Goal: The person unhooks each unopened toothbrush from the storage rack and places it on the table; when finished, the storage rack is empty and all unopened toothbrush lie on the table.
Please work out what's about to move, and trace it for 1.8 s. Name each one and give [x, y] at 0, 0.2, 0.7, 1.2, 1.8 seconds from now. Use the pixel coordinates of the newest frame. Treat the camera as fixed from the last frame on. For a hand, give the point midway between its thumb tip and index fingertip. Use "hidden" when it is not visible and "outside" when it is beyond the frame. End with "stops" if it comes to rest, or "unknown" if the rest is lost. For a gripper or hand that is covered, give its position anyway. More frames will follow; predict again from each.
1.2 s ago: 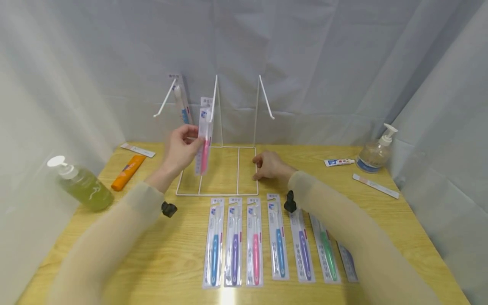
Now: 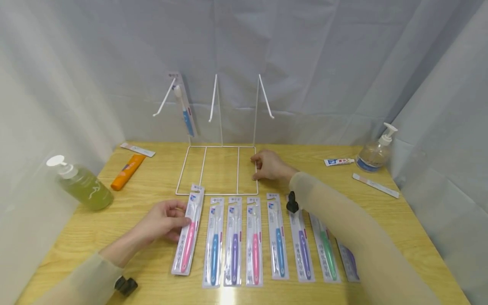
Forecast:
packaged pink toothbrush: [189, 230] [188, 236] [192, 239] stops
left hand: [187, 216] [187, 221] [189, 225] [176, 201] [174, 110]

